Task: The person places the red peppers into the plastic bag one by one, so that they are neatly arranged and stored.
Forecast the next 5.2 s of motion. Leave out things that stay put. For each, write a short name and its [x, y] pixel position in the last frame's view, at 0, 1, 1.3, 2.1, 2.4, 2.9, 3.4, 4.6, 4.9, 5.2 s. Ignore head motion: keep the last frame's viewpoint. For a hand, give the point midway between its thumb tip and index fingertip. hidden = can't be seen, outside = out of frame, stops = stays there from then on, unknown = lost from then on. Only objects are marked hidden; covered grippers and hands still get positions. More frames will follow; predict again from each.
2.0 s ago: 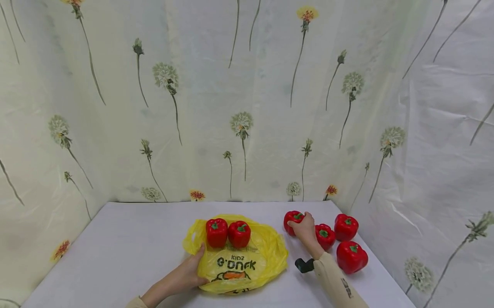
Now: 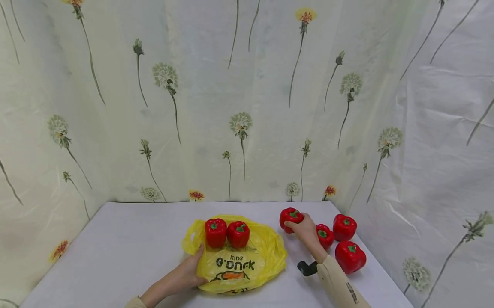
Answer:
red bell pepper: [291, 220] [289, 218] [285, 215] [272, 219] [269, 222] [266, 227] [263, 232] [262, 238] stops
right hand: [302, 217] [300, 213] [297, 212] [284, 216] [281, 218] [277, 223] [275, 227] [272, 232] stops

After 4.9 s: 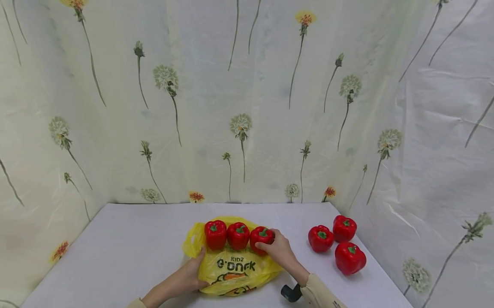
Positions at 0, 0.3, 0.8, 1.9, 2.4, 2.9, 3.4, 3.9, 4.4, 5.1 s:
right hand: [272, 234] [273, 233] [275, 227] [277, 225] [281, 226] [286, 227] [295, 230] [312, 233] [329, 236] [345, 234]

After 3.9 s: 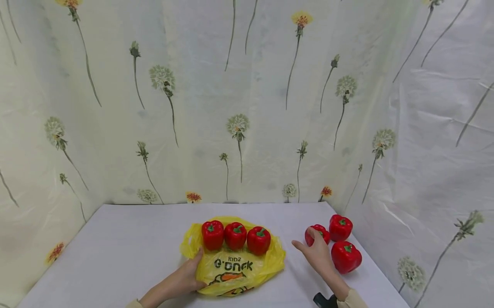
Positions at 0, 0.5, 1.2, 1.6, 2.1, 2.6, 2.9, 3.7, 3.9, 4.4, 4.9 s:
right hand: [308, 233] [326, 235] [341, 233] [351, 239] [354, 242] [354, 245] [353, 247] [353, 250] stops

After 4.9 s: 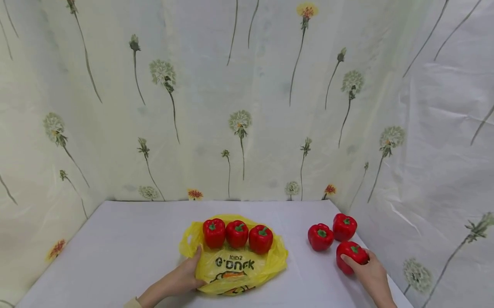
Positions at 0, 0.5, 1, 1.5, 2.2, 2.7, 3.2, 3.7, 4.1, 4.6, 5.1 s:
red bell pepper: [351, 258] [351, 258] [349, 256] [346, 253] [334, 250] [321, 246] [309, 242] [295, 239] [290, 238] [278, 238] [261, 234]
right hand: [359, 252] [359, 252] [357, 250] [354, 247] [341, 242] [330, 238] [316, 236] [304, 232] [299, 231] [286, 230] [269, 226]

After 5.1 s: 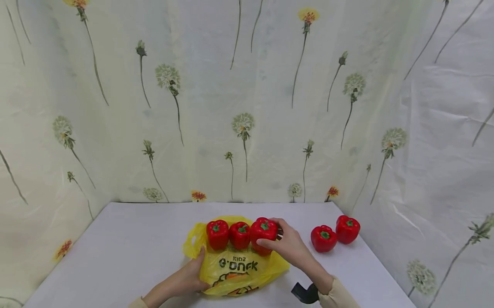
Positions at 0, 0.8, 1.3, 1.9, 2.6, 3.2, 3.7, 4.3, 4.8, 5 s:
red bell pepper: [264, 234] [241, 236] [227, 247] [222, 254] [219, 256] stops
right hand: [272, 227] [250, 229] [238, 239] [233, 245] [232, 249] [230, 250] [229, 251] [239, 244] [250, 236] [256, 234]

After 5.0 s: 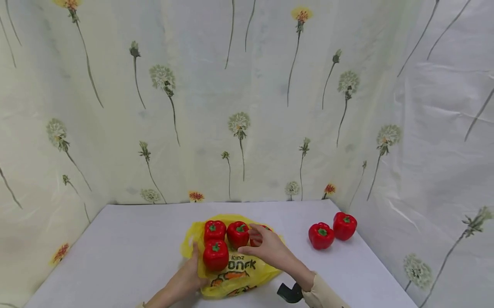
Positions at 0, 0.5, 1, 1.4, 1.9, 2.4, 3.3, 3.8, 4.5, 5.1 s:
right hand: [253, 232] [280, 225] [319, 216] [330, 219] [332, 222] [331, 226] [329, 230] stops

